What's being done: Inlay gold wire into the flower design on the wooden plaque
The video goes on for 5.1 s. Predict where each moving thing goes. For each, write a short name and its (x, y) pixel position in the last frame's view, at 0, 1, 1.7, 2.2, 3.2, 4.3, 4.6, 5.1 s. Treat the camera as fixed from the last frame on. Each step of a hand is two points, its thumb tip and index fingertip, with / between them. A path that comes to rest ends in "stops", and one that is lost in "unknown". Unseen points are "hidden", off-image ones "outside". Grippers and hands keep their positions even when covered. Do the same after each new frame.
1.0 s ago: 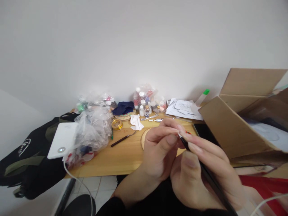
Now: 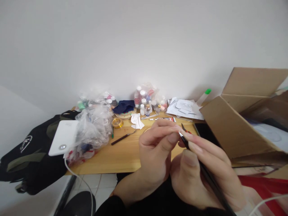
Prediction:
black tweezers: (205, 172) (200, 170) (200, 167) (199, 166) (197, 164) stops
left hand: (183, 136)/(180, 132) (178, 137)/(176, 132) (178, 136)/(176, 134) (178, 134)/(174, 130) (180, 134)/(174, 130) (176, 130)/(173, 128) (178, 130)/(174, 127) (178, 129)/(176, 127)
right hand: (179, 150)/(189, 139) (179, 147)/(183, 145) (181, 144)/(183, 140) (177, 144)/(180, 145) (176, 146)/(182, 141) (171, 146)/(172, 143) (169, 148)/(170, 143) (175, 144)/(176, 143)

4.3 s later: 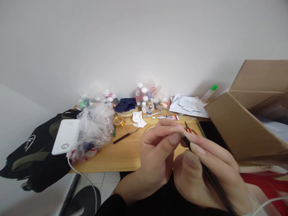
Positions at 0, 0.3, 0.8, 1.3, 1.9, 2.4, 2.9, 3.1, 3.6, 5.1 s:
black tweezers: (207, 172) (207, 172) (208, 171) (207, 168) (206, 170) (211, 169) (205, 166) (206, 166) stops
left hand: (183, 135)/(179, 132) (186, 135)/(181, 130) (185, 134)/(183, 131) (187, 137)/(181, 133) (186, 135)/(180, 131) (182, 132)/(180, 134) (182, 130)/(181, 133) (186, 132)/(183, 131) (187, 138)/(181, 132) (191, 138)/(180, 130)
right hand: (176, 151)/(177, 148) (173, 152)/(176, 147) (181, 148)/(182, 148) (173, 150)/(193, 141) (184, 148)/(178, 149) (183, 150)/(201, 139) (189, 144)/(185, 143) (171, 152)/(194, 141) (182, 149)/(197, 140) (172, 151)/(193, 141)

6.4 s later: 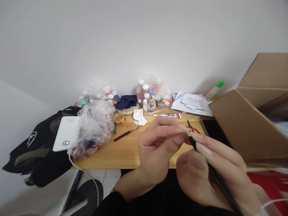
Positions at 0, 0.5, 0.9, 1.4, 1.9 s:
black tweezers: (214, 173) (209, 168) (205, 163) (193, 154) (195, 158)
small piece of gold wire: (187, 133) (186, 133) (183, 128) (175, 124) (177, 126)
left hand: (193, 142)/(184, 133) (191, 139)/(184, 131) (186, 134)/(180, 126) (175, 128)/(176, 123) (177, 131)/(177, 125)

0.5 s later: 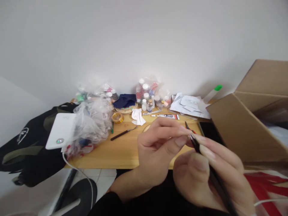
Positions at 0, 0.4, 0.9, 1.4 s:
black tweezers: (212, 172) (208, 167) (195, 157) (198, 161)
small piece of gold wire: (189, 136) (185, 130) (177, 125) (179, 128)
left hand: (194, 142)/(187, 133) (188, 136)/(183, 128) (177, 130)/(179, 124) (179, 133)/(180, 126)

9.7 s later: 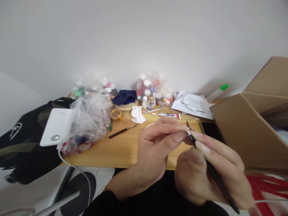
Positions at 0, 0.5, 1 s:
black tweezers: (213, 170) (216, 171) (219, 171)
left hand: (194, 136)/(186, 131) (193, 133)/(186, 131) (187, 127)/(184, 131)

